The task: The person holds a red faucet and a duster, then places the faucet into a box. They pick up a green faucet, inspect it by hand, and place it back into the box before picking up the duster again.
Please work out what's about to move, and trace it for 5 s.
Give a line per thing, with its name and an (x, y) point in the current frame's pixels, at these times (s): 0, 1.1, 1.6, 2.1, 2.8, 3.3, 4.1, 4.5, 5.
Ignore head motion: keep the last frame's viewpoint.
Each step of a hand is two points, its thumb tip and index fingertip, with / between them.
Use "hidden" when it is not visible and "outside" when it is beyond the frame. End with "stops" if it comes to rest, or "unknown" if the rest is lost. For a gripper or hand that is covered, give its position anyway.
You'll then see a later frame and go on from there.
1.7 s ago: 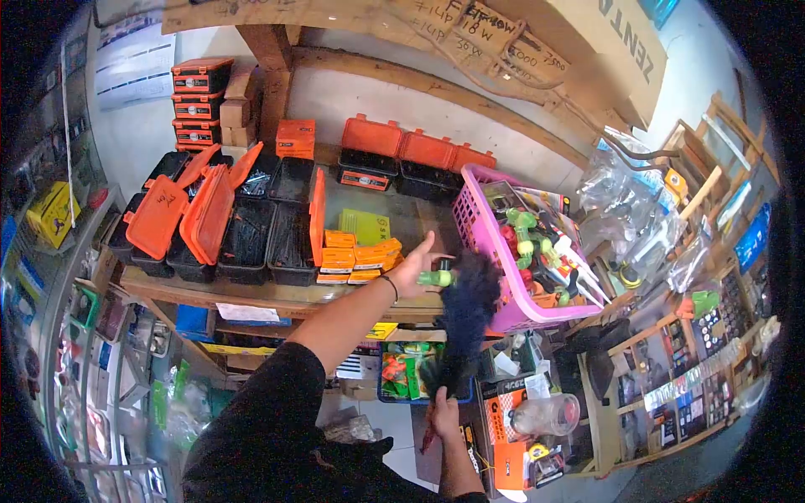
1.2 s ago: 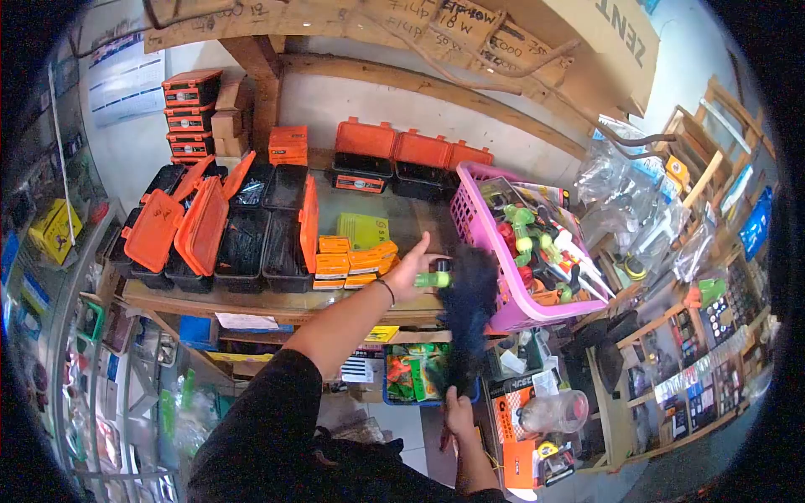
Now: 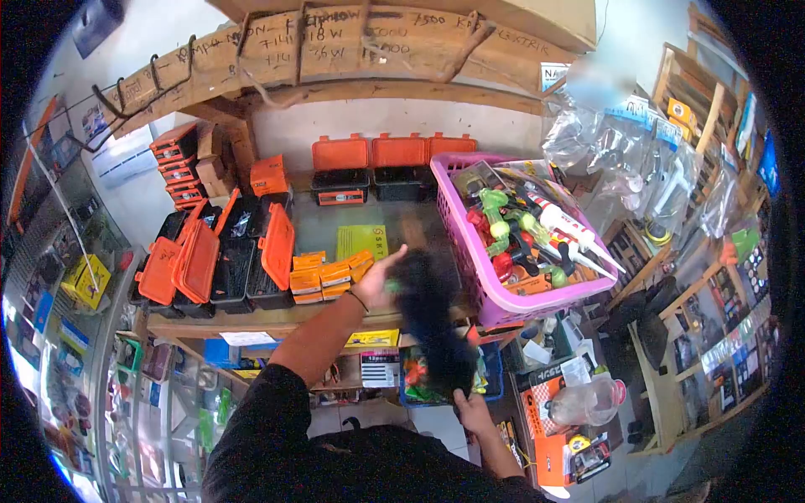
black feather duster with pink handle: (438, 337) (385, 398) (389, 386) (383, 407) (363, 356) (365, 343) (364, 334) stops
translucent green plastic faucet: (394, 285) hidden (291, 368) (277, 404) (300, 433) (336, 427) (459, 430) (475, 401) (464, 393)
left hand: (400, 248)/(420, 262) (342, 339)/(363, 335) (326, 349)/(353, 347) (272, 378)/(299, 386) (292, 410)/(317, 416) (334, 434)/(341, 417) (458, 433)/(455, 413) (426, 347)/(424, 335) (421, 374)/(422, 371)
right hand: (456, 391)/(459, 412) (410, 453)/(424, 469) (399, 453)/(409, 467) (402, 450)/(410, 467) (355, 326)/(355, 314) (363, 337)/(370, 324) (458, 440)/(459, 415) (467, 411)/(465, 397) (468, 396)/(459, 382)

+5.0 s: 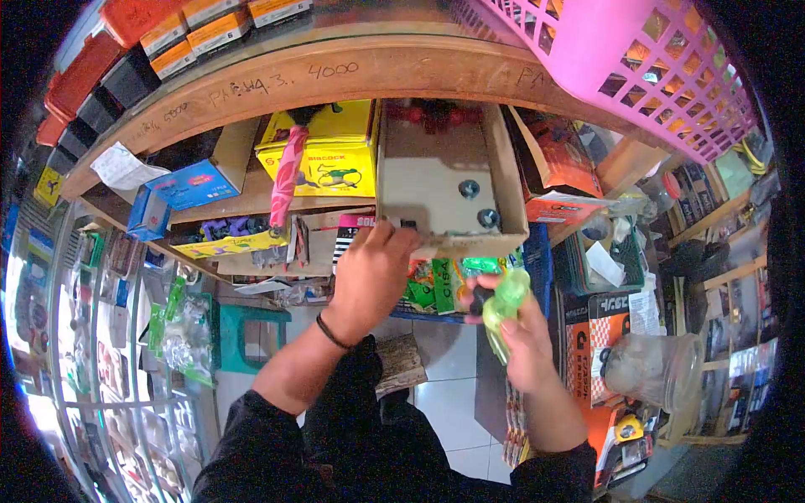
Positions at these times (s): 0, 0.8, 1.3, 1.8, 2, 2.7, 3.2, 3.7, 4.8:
translucent green plastic faucet: (503, 304) (393, 151) (392, 151) (394, 147) (397, 145) (403, 144) (408, 117) (408, 117) hidden
open brown cardboard box: (448, 184) (419, 191) (417, 191) (413, 192) (416, 191) (426, 188) (426, 182) (448, 166) (442, 163)
left hand: (406, 249)/(408, 241) (399, 281)/(409, 267) (397, 277)/(411, 261) (397, 276)/(409, 259) (401, 273)/(412, 258) (406, 275)/(422, 255) (407, 260)/(415, 246) (419, 222)/(420, 194) (291, 386)/(289, 384)
right hand: (504, 316)/(485, 276) (412, 144)/(409, 128) (420, 159)/(418, 152) (420, 142)/(411, 124) (419, 136)/(412, 121) (420, 127)/(418, 119) (429, 150)/(439, 147) (451, 253)/(456, 231) (447, 405)/(448, 401)

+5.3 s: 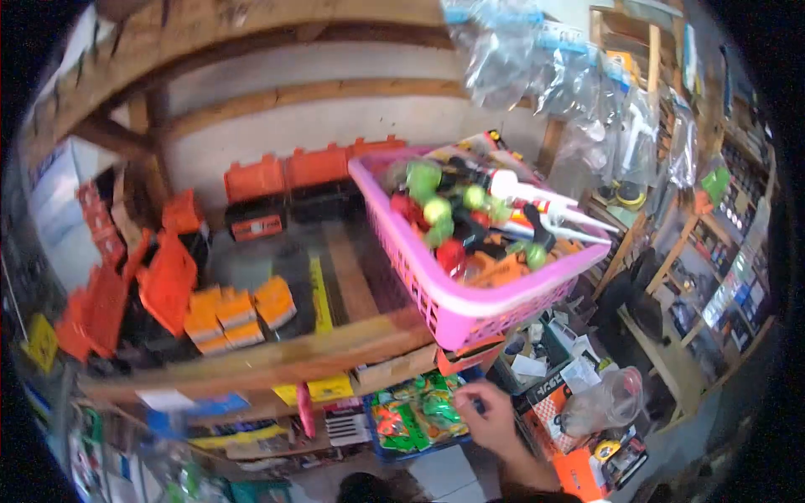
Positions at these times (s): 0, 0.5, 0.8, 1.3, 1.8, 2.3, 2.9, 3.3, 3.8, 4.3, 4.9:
black feather duster with pink handle: (303, 397) (303, 397) (303, 397) (303, 397) (303, 397) (303, 397) (303, 397) (303, 397) (303, 405) (336, 459) (308, 476)
translucent green plastic faucet: (536, 255) (536, 255) (536, 255) (528, 240) (525, 225) (432, 312) (290, 469) (254, 482) (233, 488) (231, 462) hidden
left hand: (325, 488)/(325, 490) (310, 493)/(307, 498) (368, 482)/(365, 482) (521, 232)/(524, 210) (526, 232)/(520, 209) (376, 306)/(388, 276) (228, 441)/(280, 438) (191, 459)/(219, 448) (170, 465)/(216, 460) (177, 450)/(214, 440) (156, 432)/(198, 411)
right hand: (462, 403)/(461, 397) (566, 260)/(567, 254) (562, 214)/(567, 203) (549, 227)/(551, 209) (556, 215)/(554, 200) (427, 335)/(465, 222) (279, 489)/(252, 434) (314, 415)/(322, 427) (306, 409)/(310, 417) outside outside

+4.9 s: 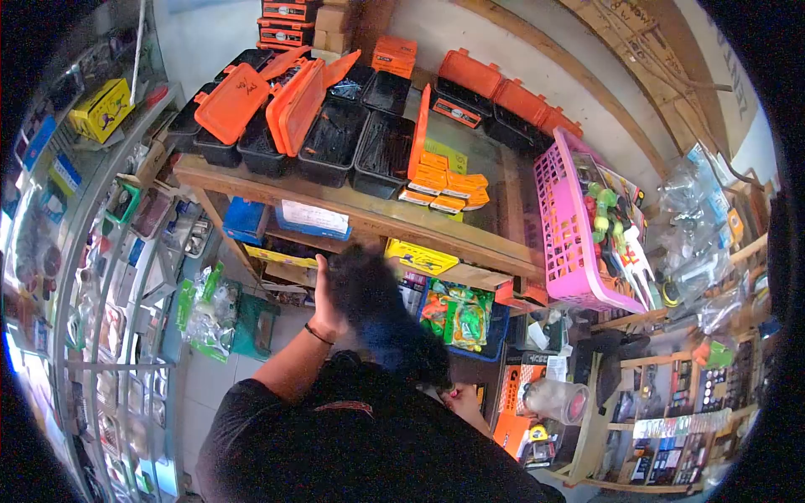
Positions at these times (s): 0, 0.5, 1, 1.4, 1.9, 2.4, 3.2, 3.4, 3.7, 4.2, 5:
black feather duster with pink handle: (387, 327) (403, 313) (368, 346) (404, 299) (393, 292) (336, 348) (402, 307) (350, 348) (384, 324) (373, 353) (390, 375)
translucent green plastic faucet: hidden hidden (365, 269) (335, 276) (312, 280) (312, 276) (291, 268) (312, 263) (314, 280) (381, 331) (406, 373)
left hand: (315, 253)/(377, 248) (307, 253)/(366, 239) (306, 256)/(363, 237) (281, 259)/(339, 234) (257, 277)/(308, 245) (246, 277)/(301, 244) (242, 262)/(284, 238) (257, 259)/(304, 239) (277, 268)/(325, 250) (334, 329)/(369, 315) (369, 384)/(407, 376)
right hand: (438, 393)/(445, 398) (456, 376)/(462, 381) (443, 380)/(451, 382) (442, 376)/(448, 375) (432, 368)/(438, 362) (429, 369)/(432, 364) (432, 376)/(437, 373) (423, 382)/(432, 380) (433, 381)/(445, 382) (431, 402)/(438, 402) (433, 439)/(438, 438)

